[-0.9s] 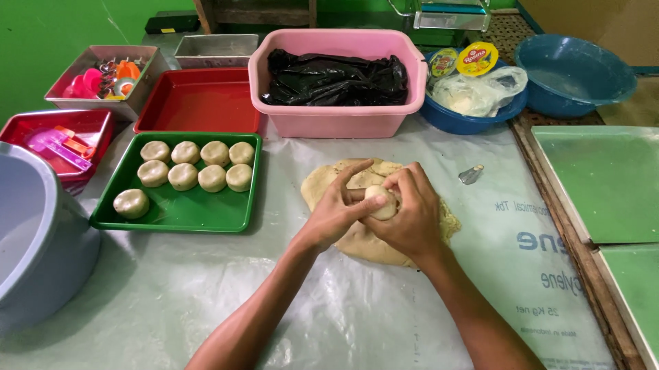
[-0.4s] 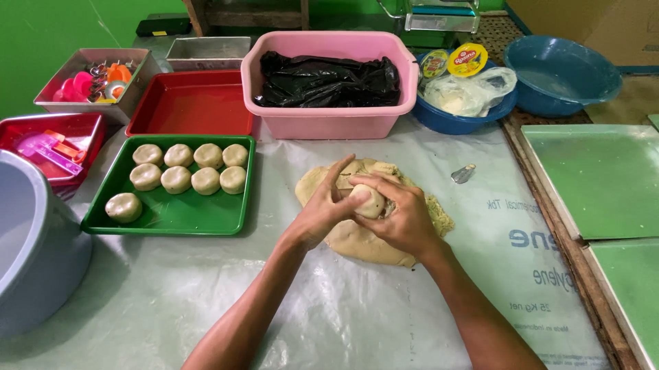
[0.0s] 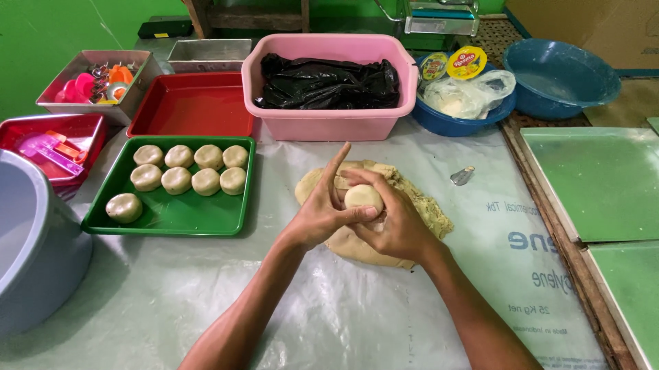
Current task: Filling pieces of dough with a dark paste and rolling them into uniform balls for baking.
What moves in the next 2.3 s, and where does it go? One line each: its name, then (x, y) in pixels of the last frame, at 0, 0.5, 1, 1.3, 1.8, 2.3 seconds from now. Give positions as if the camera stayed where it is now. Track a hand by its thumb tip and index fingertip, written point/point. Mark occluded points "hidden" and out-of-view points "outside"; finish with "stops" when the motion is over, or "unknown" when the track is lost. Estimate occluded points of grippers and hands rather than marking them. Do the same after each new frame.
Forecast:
round pale dough ball: (364, 201) (365, 210) (374, 204) (369, 201) (368, 210) (377, 202)
left hand: (371, 211)/(346, 147) (371, 205)/(353, 158) (384, 218)/(355, 165) (377, 212)/(342, 148) (375, 206)/(348, 156) (386, 217)/(353, 158)
right hand: (349, 226)/(349, 174) (346, 225)/(351, 191) (355, 211)/(362, 196) (360, 222)/(356, 158) (346, 227)/(345, 187) (356, 210)/(364, 194)

